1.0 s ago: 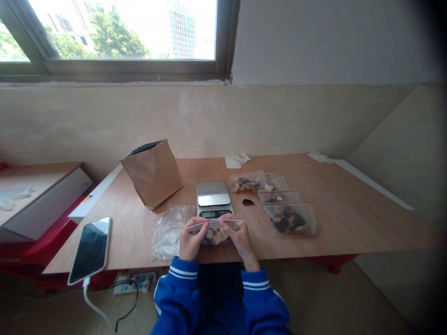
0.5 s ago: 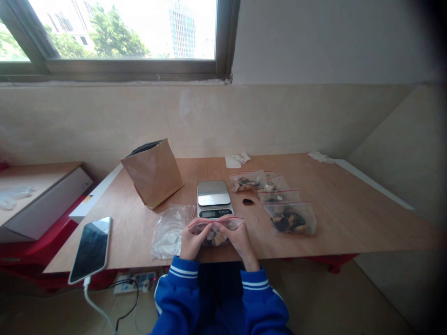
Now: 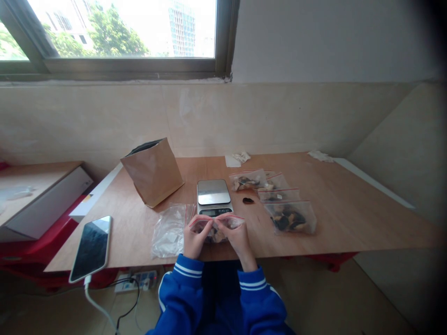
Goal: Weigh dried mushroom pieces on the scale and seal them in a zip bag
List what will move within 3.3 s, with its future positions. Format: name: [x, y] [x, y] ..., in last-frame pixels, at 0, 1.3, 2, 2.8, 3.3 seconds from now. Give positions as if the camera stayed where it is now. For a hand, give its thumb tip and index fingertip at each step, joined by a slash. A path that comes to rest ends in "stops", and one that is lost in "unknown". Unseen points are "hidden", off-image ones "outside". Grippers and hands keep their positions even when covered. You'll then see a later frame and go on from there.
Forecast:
clear zip bag of dried mushrooms: [217, 229] [217, 228] [227, 220] [245, 186] [245, 184]
left hand: [213, 223]/[212, 221] [200, 215]/[206, 218] [185, 210]/[199, 210] [152, 202]/[126, 195] [158, 198]/[151, 194]
right hand: [215, 220]/[216, 221] [231, 213]/[223, 217] [255, 196]/[239, 206] [253, 186]/[248, 184] [234, 197]/[228, 195]

